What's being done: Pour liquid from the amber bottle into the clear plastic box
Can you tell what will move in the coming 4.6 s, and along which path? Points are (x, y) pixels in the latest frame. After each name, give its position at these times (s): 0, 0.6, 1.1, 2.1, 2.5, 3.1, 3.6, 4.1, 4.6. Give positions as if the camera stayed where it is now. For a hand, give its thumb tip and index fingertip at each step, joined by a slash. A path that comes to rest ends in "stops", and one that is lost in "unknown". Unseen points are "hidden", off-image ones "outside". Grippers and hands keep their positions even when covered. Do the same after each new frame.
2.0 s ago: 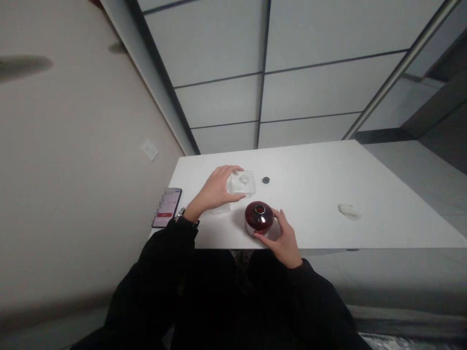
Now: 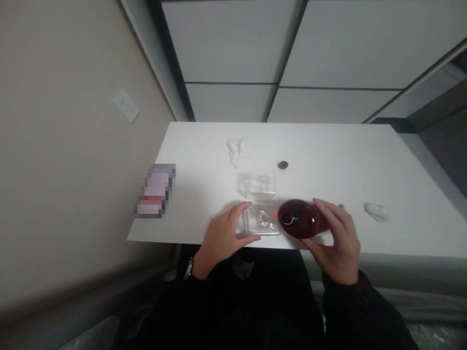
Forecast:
amber bottle: (305, 219) (307, 216) (313, 214) (320, 213) (325, 212) (330, 212) (334, 210) (339, 208) (345, 208)
right hand: (299, 227)/(313, 203) (309, 219)/(313, 202) (311, 216)/(313, 203) (317, 217)/(315, 202) (320, 215)/(317, 203) (322, 215)/(318, 206) (329, 216)/(321, 205) (328, 212)/(328, 205) (336, 213)/(331, 205)

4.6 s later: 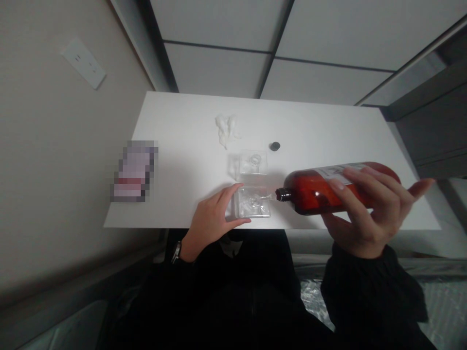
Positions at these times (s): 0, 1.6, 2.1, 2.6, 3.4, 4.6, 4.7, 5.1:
amber bottle: (339, 188) (358, 185) (360, 185) (363, 184) (335, 188) (304, 155) (299, 153) (299, 148)
clear square container: (252, 202) (252, 202) (252, 202) (252, 201) (253, 202) (222, 164) stops
left hand: (249, 220)/(242, 186) (249, 220)/(242, 186) (249, 220)/(243, 186) (249, 220)/(243, 186) (250, 219)/(243, 186) (218, 177)/(211, 149) stops

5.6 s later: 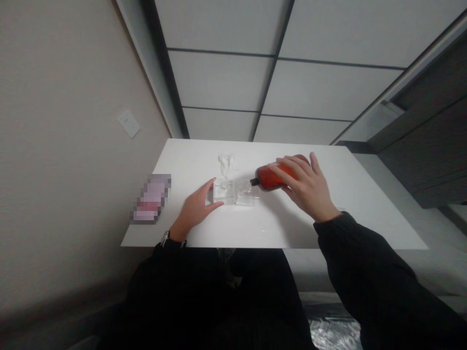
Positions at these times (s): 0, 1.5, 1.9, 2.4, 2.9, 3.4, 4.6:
amber bottle: (281, 173) (282, 170) (281, 168) (276, 166) (269, 166) (264, 165) (271, 220)
right hand: (283, 179)/(268, 163) (285, 176)/(265, 164) (286, 175)/(262, 164) (284, 172)/(256, 166) (275, 170)/(250, 171) (267, 167)/(243, 176) (259, 234)/(272, 205)

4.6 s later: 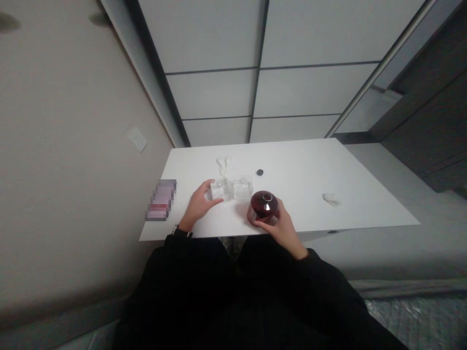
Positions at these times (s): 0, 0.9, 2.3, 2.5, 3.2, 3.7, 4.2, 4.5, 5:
amber bottle: (263, 208) (248, 209) stops
left hand: (222, 200)/(214, 181) (222, 212)/(221, 184) (229, 206)/(233, 177) (230, 207)/(233, 176) (232, 205)/(235, 174) stops
right hand: (253, 221)/(264, 196) (244, 226)/(251, 198) stops

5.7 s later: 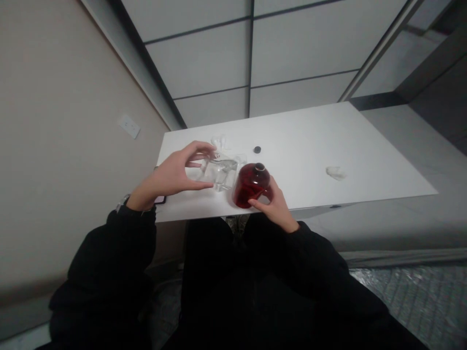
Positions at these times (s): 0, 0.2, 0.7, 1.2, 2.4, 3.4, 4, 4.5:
amber bottle: (252, 186) (264, 173) (258, 153) (258, 146) (257, 139) (253, 137) (249, 136) (243, 137)
clear square container: (219, 173) (209, 170) (208, 170) (211, 171) stops
left hand: (215, 185)/(215, 153) (207, 179)/(199, 150) (209, 179)/(200, 162) (211, 179)/(204, 160) (212, 179)/(204, 159) (203, 187)/(199, 156) stops
right hand: (246, 201)/(254, 170) (261, 187)/(266, 161) (259, 163)/(255, 139) (264, 153)/(249, 138) (263, 146)/(241, 138) (259, 148)/(235, 139) (255, 146)/(231, 141) (252, 140)/(229, 145)

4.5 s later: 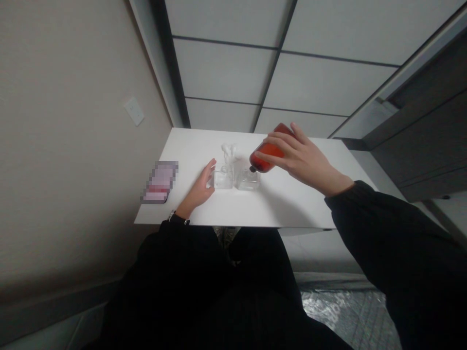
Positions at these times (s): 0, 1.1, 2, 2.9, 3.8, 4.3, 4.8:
amber bottle: (272, 150) (263, 149) (249, 200) (245, 199) (245, 199) (245, 199) (250, 199)
left hand: (211, 191)/(215, 160) (222, 189)/(216, 160) (224, 195)/(218, 162) (230, 193)/(241, 157) (232, 192)/(244, 160) (231, 190)/(245, 160) (232, 194)/(238, 163)
right hand: (280, 154)/(256, 155) (272, 155)/(247, 159) (243, 217)/(253, 189) (239, 216)/(248, 188) unknown

